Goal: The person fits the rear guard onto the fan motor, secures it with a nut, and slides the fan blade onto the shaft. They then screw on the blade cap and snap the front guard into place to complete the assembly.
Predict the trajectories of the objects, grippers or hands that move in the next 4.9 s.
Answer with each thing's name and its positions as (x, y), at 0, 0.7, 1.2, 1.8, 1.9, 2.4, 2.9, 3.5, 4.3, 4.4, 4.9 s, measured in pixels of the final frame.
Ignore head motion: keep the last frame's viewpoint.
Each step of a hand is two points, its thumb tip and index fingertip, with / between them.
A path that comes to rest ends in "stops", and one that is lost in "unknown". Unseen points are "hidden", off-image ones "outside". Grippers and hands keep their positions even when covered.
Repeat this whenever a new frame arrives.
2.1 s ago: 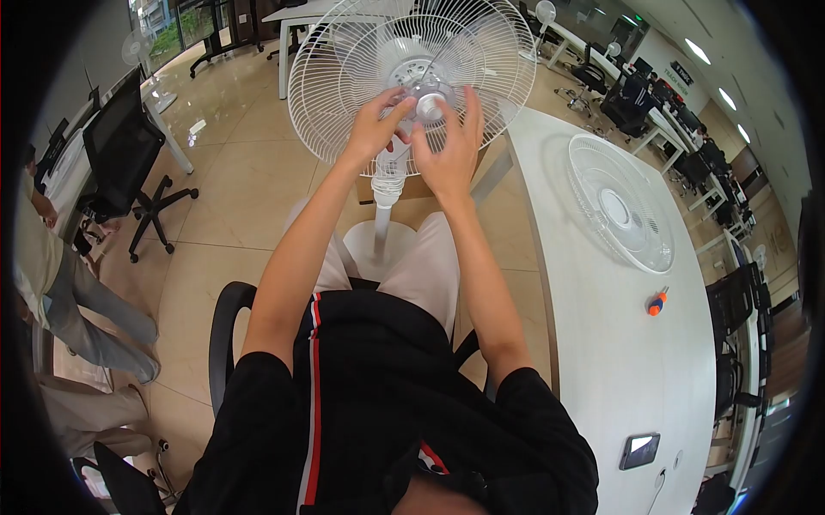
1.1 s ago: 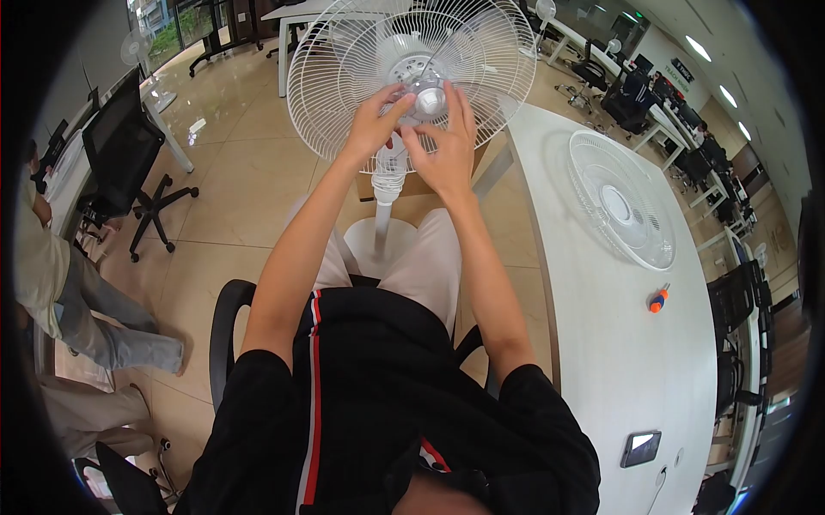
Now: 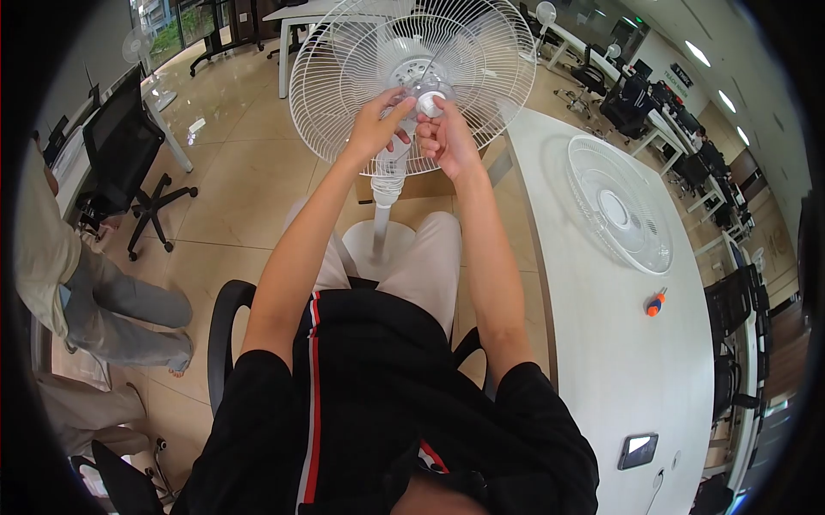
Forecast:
left hand: (413, 102)/(404, 91) (405, 100)/(401, 94) (397, 94)/(407, 100) (399, 92)/(408, 102) (398, 93)/(407, 102) (397, 90)/(406, 91) (400, 90)/(410, 89) (403, 87)/(411, 86) (408, 86)/(414, 89) stops
right hand: (437, 97)/(419, 118) (435, 97)/(410, 115) (430, 97)/(423, 118) (421, 102)/(427, 123) (420, 102)/(427, 123) (434, 94)/(419, 108) (423, 94)/(433, 119) (417, 99)/(436, 123) (426, 99)/(420, 126) (431, 98)/(415, 123) (433, 98)/(424, 118)

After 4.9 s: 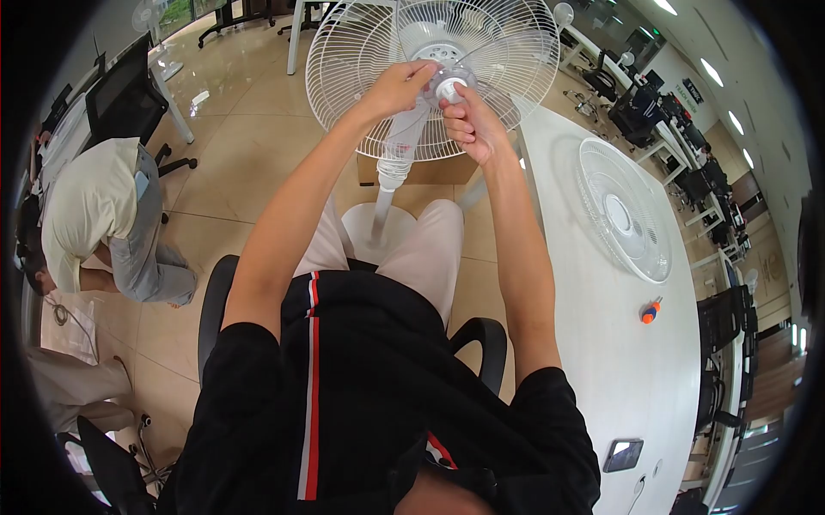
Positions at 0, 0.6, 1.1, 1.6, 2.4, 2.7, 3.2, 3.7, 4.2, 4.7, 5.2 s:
left hand: (433, 69)/(441, 69) (435, 70)/(439, 72) (377, 172)/(378, 166) (377, 204)/(378, 202) (367, 221)/(367, 217) (367, 220)/(368, 217) (367, 221)/(367, 219) (368, 223)/(367, 220) (368, 222)/(367, 219) (411, 116)/(416, 118) (419, 93)/(423, 96)
right hand: (455, 85)/(444, 104) (452, 88)/(445, 108) (441, 103)/(461, 101) (446, 92)/(451, 110) (439, 100)/(457, 84) (439, 106)/(460, 93) (437, 106)/(459, 92) (432, 111)/(458, 91) (432, 111)/(458, 90) (428, 100)/(450, 86) (433, 104)/(455, 94)

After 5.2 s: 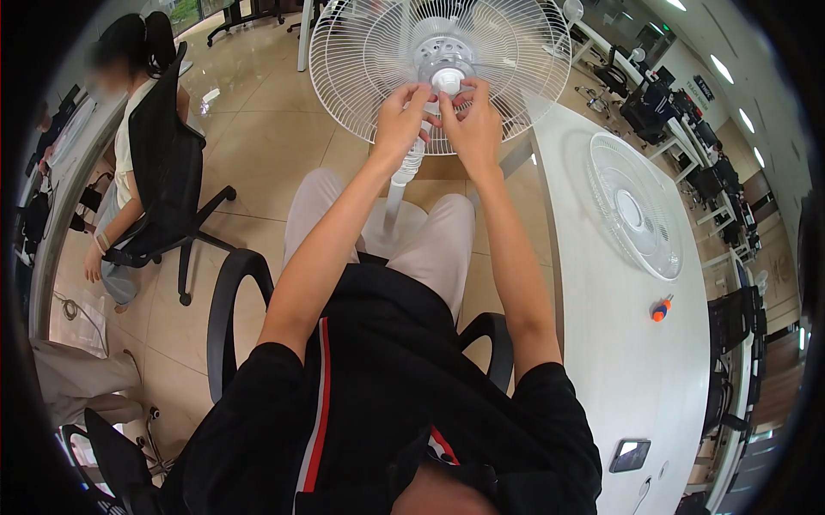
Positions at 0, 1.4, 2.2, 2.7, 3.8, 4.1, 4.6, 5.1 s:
left hand: (427, 86)/(431, 90) (405, 62)/(412, 62) (417, 60)/(422, 62) (421, 59)/(425, 59) (430, 71)/(441, 61) (432, 80)/(441, 68) (435, 91)/(444, 71) (431, 92)/(434, 64)
right hand: (441, 97)/(463, 87) (454, 73)/(438, 91) (454, 77)/(449, 102) (450, 81)/(452, 103) (469, 129)/(476, 128) (467, 121)/(474, 113) (471, 119)/(484, 100) (463, 125)/(477, 104)

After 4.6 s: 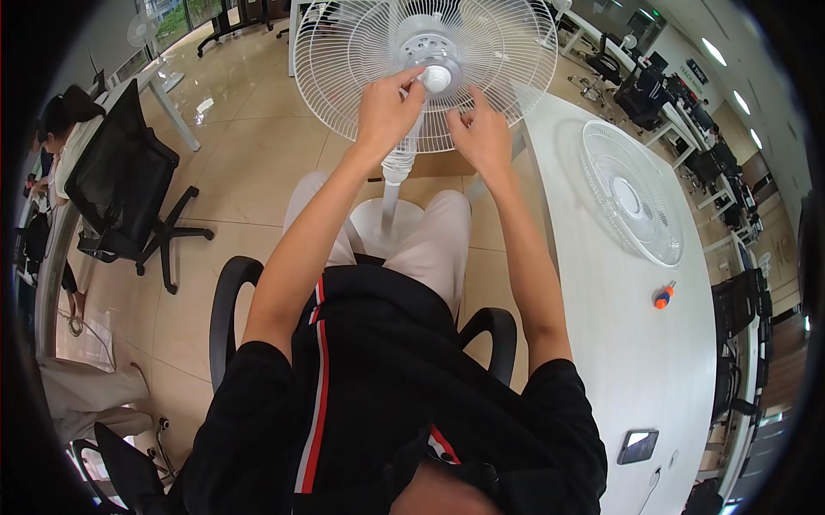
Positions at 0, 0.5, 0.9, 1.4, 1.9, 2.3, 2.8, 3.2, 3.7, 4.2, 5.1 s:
left hand: (415, 86)/(424, 65) (411, 87)/(413, 59) (413, 89)/(413, 58) (413, 92)/(412, 59) (410, 98)/(411, 59) (413, 96)/(416, 58) (408, 96)/(409, 63) (413, 100)/(413, 65) (411, 104)/(407, 66) (412, 104)/(411, 64) (415, 115)/(415, 67)
right hand: (454, 113)/(468, 93) (447, 119)/(461, 97) (450, 119)/(462, 102) (468, 100)/(486, 76) (463, 110)/(491, 83) (470, 105)/(507, 70) (448, 134)/(482, 103) (436, 138)/(445, 117) (469, 114)/(499, 84) (449, 137)/(447, 119) (638, 188)/(648, 188)

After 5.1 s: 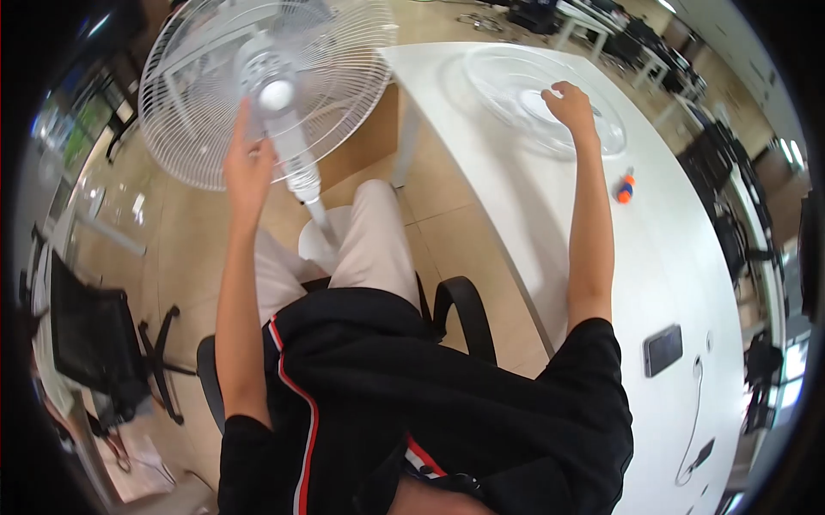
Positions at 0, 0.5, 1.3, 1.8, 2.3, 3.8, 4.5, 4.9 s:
white Toshiba front fan guard: (544, 103) (546, 105) (536, 71) (616, 74) outside (220, 66) (266, 76) (264, 91)
left hand: (267, 143)/(246, 101) (270, 134)/(251, 89) (272, 162)/(245, 118) (297, 162)/(263, 121) (343, 128)/(323, 110) (97, 141)/(111, 147) (140, 123)/(140, 129) (145, 140)/(146, 135)
right hand: (543, 93)/(556, 88) (493, 121)/(513, 103) (544, 62)/(549, 56) (660, 78)/(662, 73) (718, 98)/(715, 79) (409, 6)/(386, 22) (405, 31)/(397, 33) (401, 38)/(393, 39)

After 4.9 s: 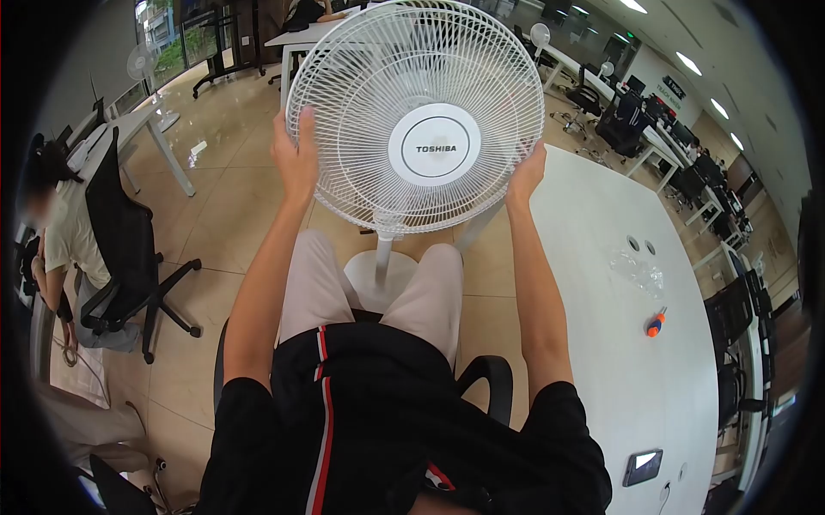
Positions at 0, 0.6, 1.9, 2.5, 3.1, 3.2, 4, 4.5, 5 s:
white Toshiba front fan guard: (429, 136) (401, 141) (406, 146) (429, 139) (434, 145) (433, 145) (406, 147) (409, 163) (413, 155)
left hand: (305, 110)/(300, 104) (283, 105)/(288, 100) (281, 116)/(285, 113) (293, 110)/(294, 116) (306, 124)/(304, 128) (307, 125)/(302, 127) (292, 114)/(287, 112) (279, 134)/(292, 126) (287, 157)/(303, 140)
right hand: (541, 144)/(530, 138) (525, 161)/(528, 151) (534, 150)/(532, 142) (554, 136)/(541, 134) (543, 135)/(534, 132) (542, 134)/(533, 130) (536, 152)/(526, 148) (537, 146)/(523, 132) (525, 164)/(510, 149)

